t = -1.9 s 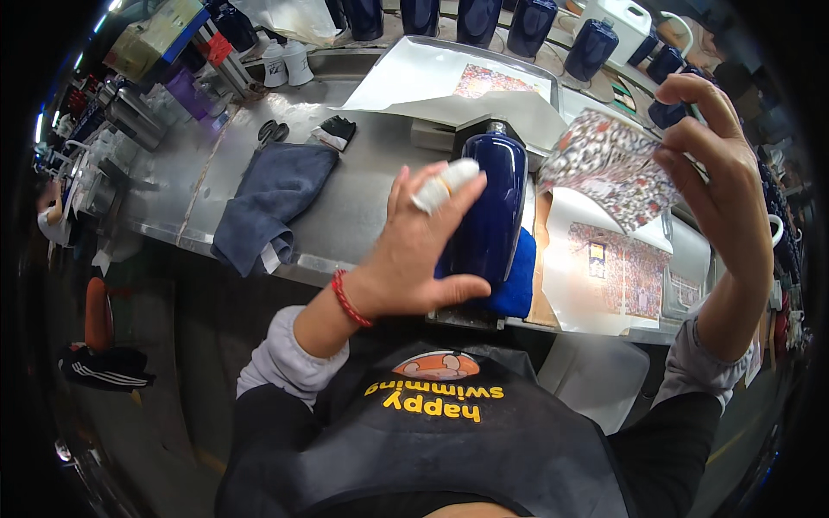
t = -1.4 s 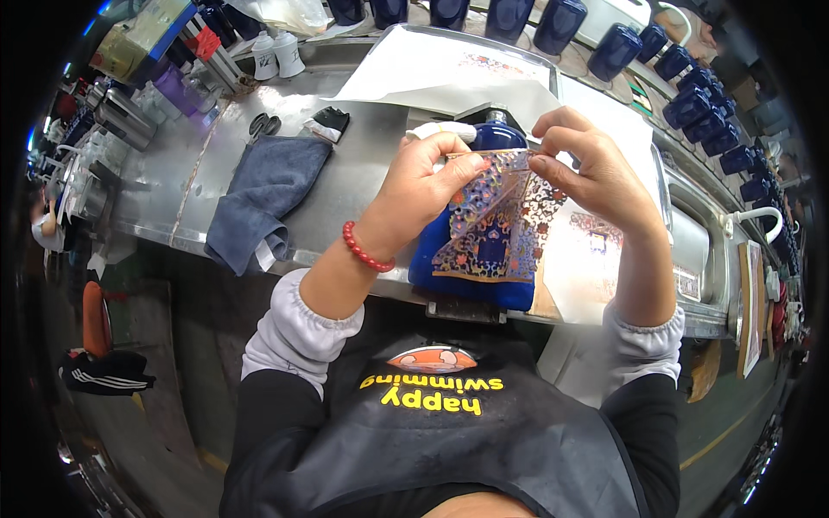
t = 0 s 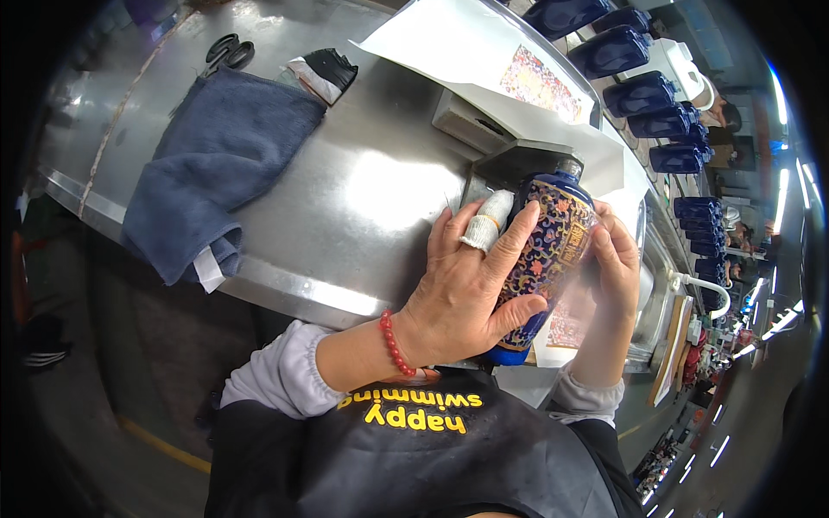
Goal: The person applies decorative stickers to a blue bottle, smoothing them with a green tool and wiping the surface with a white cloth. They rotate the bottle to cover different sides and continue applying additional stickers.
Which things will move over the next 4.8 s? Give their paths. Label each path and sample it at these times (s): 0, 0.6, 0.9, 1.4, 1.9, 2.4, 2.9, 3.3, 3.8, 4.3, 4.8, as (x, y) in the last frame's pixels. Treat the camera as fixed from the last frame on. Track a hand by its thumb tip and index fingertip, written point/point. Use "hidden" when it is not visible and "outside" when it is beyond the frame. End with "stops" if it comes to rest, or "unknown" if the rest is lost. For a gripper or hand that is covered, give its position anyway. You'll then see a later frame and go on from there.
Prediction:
dark blue bottle: (540, 263) (541, 257) (542, 260) (538, 258) (526, 252) (526, 249) (524, 259) (528, 257) (538, 257) (542, 252) (525, 257)
ornate floral decal sticker: (549, 259) (552, 255) (552, 261) (551, 263) (546, 255) (568, 277) (587, 289) (562, 266) (564, 257) (563, 252) (556, 263)
small green squeegee: hidden hidden hidden hidden (607, 290) (626, 314) (619, 308) (613, 304) (606, 299) (601, 292) (618, 304)
left hand: (543, 305)/(531, 208) (547, 321)/(543, 210) (541, 322)/(528, 213) (534, 226)/(554, 165) (484, 325)/(501, 242) (492, 334)/(500, 246) (541, 209)/(530, 160) (483, 212)/(481, 174) (562, 288)/(559, 198) (568, 279)/(577, 199) (551, 199)/(571, 175)
right hand: (597, 229)/(589, 239) (604, 233)/(593, 242) (601, 233)/(593, 242) (604, 252)/(603, 253) (611, 252)/(607, 254) (638, 267)/(633, 271) (694, 249)/(676, 267) (661, 236)/(636, 209) (622, 248)/(619, 258) (616, 248)/(611, 257) (638, 269)/(633, 273)

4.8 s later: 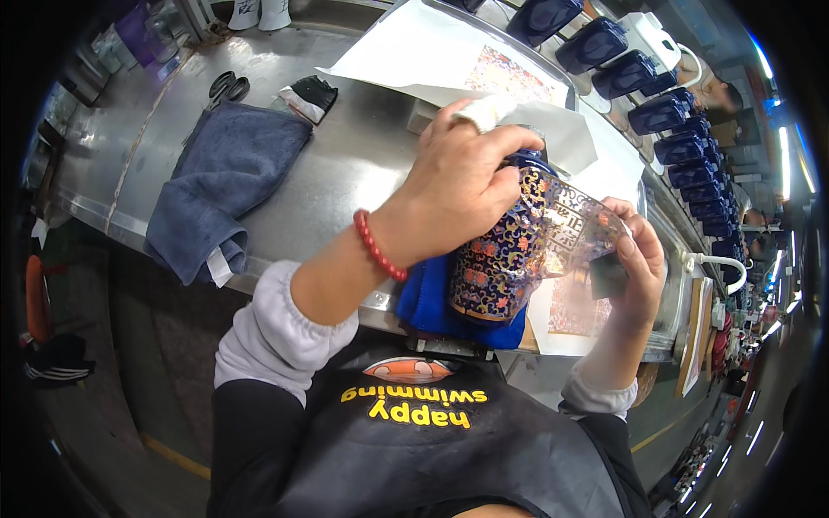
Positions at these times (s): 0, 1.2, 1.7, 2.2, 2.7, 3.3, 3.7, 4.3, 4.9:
small green squeegee: (606, 276) (606, 269) (593, 260) (580, 269) (582, 272) (582, 273) (583, 271) (573, 273) (572, 282)
left hand: (510, 175)/(530, 152) (531, 167)/(511, 159) (517, 138)/(496, 125) (526, 293)/(520, 207) (532, 280)/(524, 188) (536, 275)/(522, 177) (542, 259)/(520, 161) (509, 258)/(499, 163) (505, 306)/(510, 214)
right hand: (622, 237)/(618, 243) (625, 224)/(617, 236) (611, 211)/(594, 222) (584, 227)/(574, 208) (589, 229)/(576, 208) (588, 230)/(576, 212) (587, 229)/(577, 210) (598, 226)/(562, 213) (570, 259)/(563, 244)

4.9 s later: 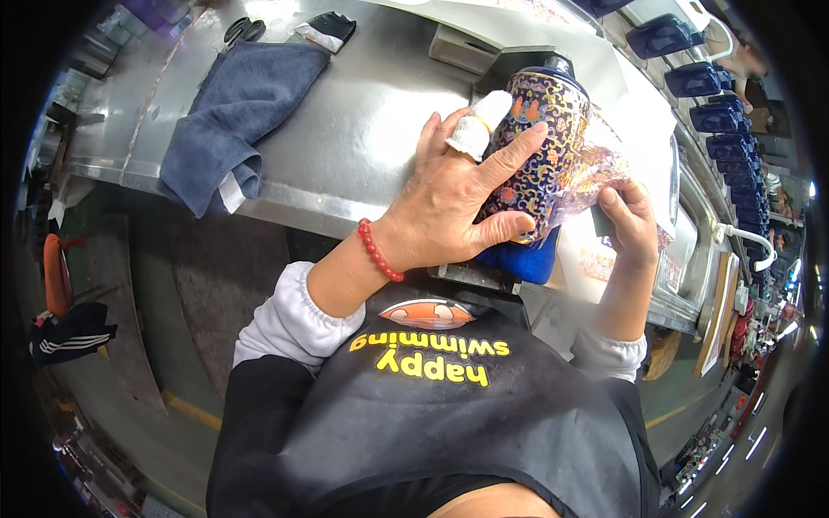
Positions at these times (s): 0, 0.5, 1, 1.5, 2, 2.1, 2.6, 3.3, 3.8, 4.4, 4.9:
small green squeegee: (604, 220) (594, 237) (596, 258) hidden hidden hidden hidden hidden hidden hidden hidden
left hand: (532, 229)/(536, 130) (518, 244)/(523, 127) (513, 245)/(524, 136) (513, 246)/(525, 132) (502, 230)/(509, 133) (505, 236)/(509, 137) (513, 234)/(506, 128) (491, 291)/(486, 193) unknown
right hand: (602, 194)/(593, 178) (601, 206)/(579, 198) (591, 231)/(577, 225) (555, 220)/(555, 215) (552, 217)/(558, 216) (551, 216)/(557, 216) (545, 219)/(553, 217) (570, 222)/(591, 175) (527, 266)/(519, 232) (532, 258)/(520, 226) (567, 208)/(591, 156)

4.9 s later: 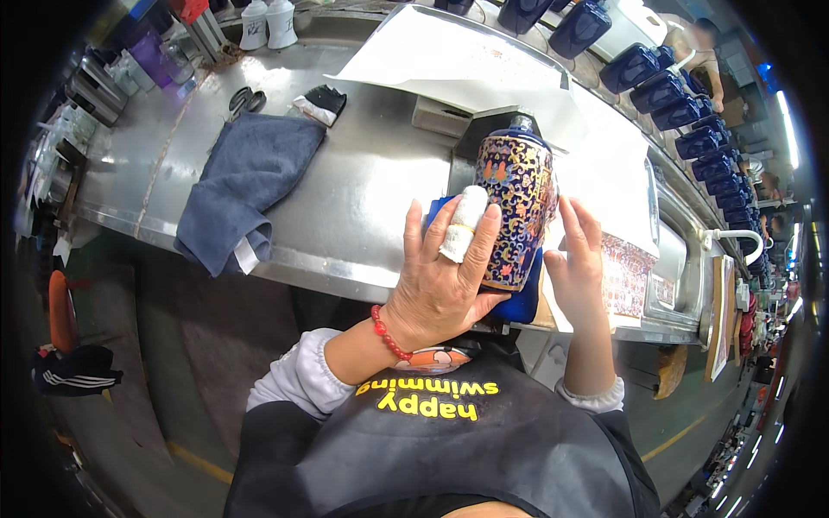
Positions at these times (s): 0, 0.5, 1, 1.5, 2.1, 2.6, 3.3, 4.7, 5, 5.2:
left hand: (501, 302)/(498, 213) (525, 249)/(502, 161) (531, 232)/(500, 145) (531, 232)/(508, 144) (501, 304)/(496, 197) (500, 270)/(498, 157) (502, 250)/(484, 141) (503, 251)/(493, 143) (502, 254)/(499, 144) (498, 262)/(498, 138)
right hand: (544, 250)/(560, 199) (541, 225)/(554, 175) (536, 220)/(552, 170) (534, 220)/(550, 169) (549, 225)/(564, 174) (505, 284)/(540, 199) (524, 217)/(536, 162) (520, 217)/(542, 162) (520, 227)/(544, 163) (535, 245)/(559, 180)

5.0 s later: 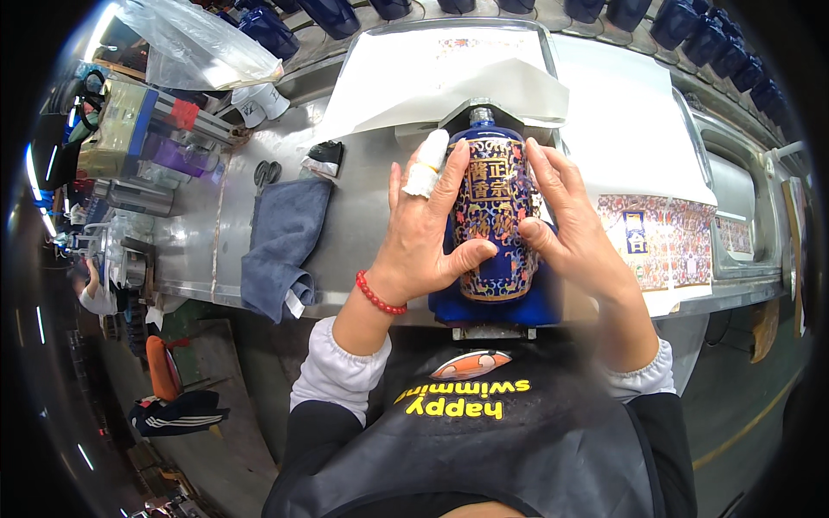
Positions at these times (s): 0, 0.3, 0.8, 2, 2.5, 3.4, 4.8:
left hand: (497, 262)/(463, 148) (493, 272)/(459, 143) (492, 270)/(456, 141) (490, 274)/(453, 146) (497, 295)/(465, 212) (507, 340)/(500, 263) (525, 215)/(467, 132)
right hand: (511, 228)/(525, 146) (530, 244)/(544, 161) (507, 309)/(524, 222) (505, 228)/(523, 153) (525, 277)/(554, 187) (517, 289)/(523, 226) (512, 296)/(521, 230)

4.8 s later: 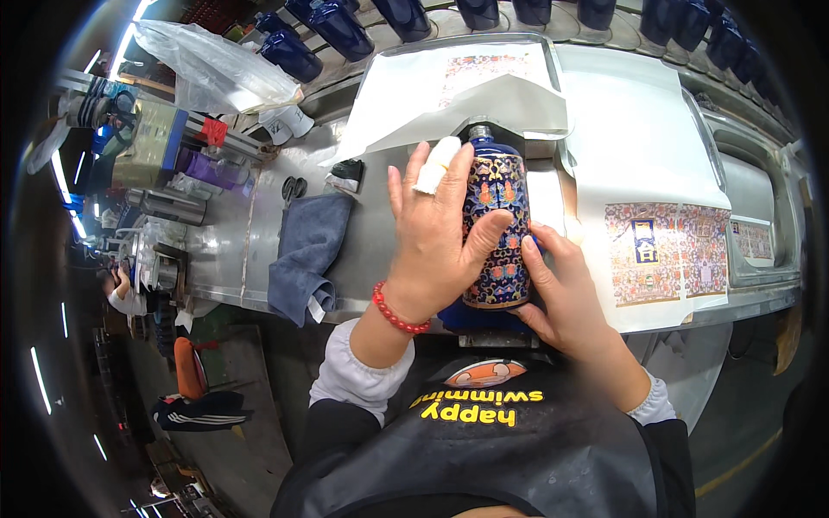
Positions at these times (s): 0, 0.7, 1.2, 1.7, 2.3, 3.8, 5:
left hand: (518, 226)/(465, 149) (510, 214)/(483, 151) (509, 218)/(475, 150) (509, 218)/(477, 150) (506, 215)/(483, 150) (509, 229)/(475, 152) (510, 230)/(474, 155)
right hand: (518, 305)/(521, 241) (517, 307)/(520, 241) (518, 306)/(519, 242) (518, 306)/(521, 241) (518, 306)/(519, 240) (520, 300)/(532, 224) (510, 206)/(514, 144)

